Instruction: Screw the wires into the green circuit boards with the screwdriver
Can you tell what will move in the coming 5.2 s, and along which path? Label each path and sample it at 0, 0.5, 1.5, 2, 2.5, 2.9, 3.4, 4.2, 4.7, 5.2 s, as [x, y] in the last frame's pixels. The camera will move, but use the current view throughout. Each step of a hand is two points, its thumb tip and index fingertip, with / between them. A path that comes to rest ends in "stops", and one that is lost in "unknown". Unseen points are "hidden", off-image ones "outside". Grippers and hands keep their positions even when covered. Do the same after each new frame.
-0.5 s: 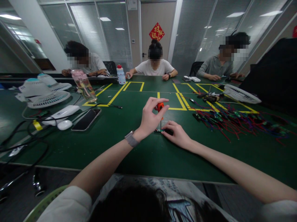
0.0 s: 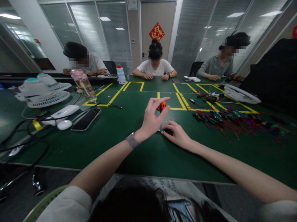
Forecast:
left hand: [168, 107]/[170, 99] [165, 105]/[171, 98] [164, 106]/[170, 98] [167, 107]/[171, 99] [169, 107]/[171, 103] [166, 105]/[169, 102] stops

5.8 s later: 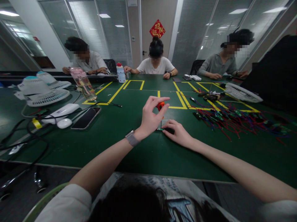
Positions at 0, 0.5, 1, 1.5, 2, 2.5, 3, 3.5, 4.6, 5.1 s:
left hand: [168, 105]/[170, 99] [168, 106]/[170, 98] [167, 105]/[169, 98] [168, 105]/[169, 99] [164, 102]/[169, 96] [162, 101]/[168, 94] [165, 103]/[170, 96] [168, 104]/[169, 99] [164, 102]/[166, 93] [165, 103]/[167, 96]

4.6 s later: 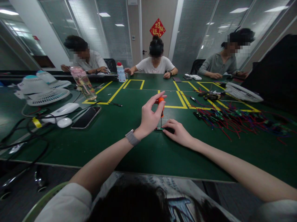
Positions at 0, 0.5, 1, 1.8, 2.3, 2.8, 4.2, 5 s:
left hand: [164, 102]/[167, 92] [165, 102]/[168, 95] [165, 102]/[167, 95] [166, 102]/[169, 96] [162, 100]/[168, 93] [164, 101]/[169, 93] [167, 102]/[168, 98] [167, 103]/[168, 99]

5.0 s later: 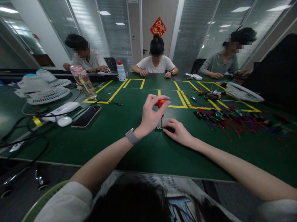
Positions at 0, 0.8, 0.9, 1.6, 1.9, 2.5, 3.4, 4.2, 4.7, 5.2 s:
left hand: [168, 102]/[169, 99] [163, 99]/[169, 97] [161, 98]/[169, 93] [167, 102]/[169, 97] [167, 102]/[169, 96] [167, 102]/[173, 95] [165, 102]/[170, 92] [162, 100]/[170, 94] [164, 101]/[169, 93] [167, 102]/[168, 97]

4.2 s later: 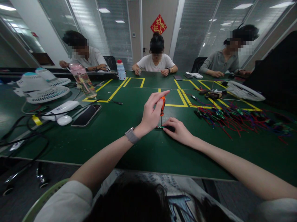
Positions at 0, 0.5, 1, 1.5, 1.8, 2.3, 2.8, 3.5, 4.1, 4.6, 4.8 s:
left hand: [162, 98]/[170, 93] [165, 99]/[170, 92] [168, 100]/[169, 95] [168, 101]/[170, 95] [171, 104]/[170, 95] [169, 103]/[170, 96] [166, 100]/[171, 94] [168, 102]/[170, 94] [166, 100]/[168, 95] [164, 99]/[168, 94] [164, 99]/[168, 93]

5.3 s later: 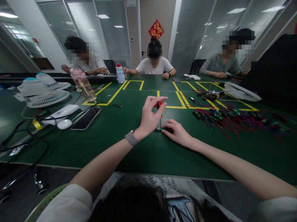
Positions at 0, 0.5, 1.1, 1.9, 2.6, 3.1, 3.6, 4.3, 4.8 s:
left hand: [166, 103]/[168, 99] [162, 102]/[162, 96] [161, 102]/[162, 97] [161, 102]/[163, 96] [163, 103]/[164, 98] [166, 104]/[167, 99] [162, 102]/[166, 98] [160, 102]/[164, 93] [160, 101]/[164, 93]

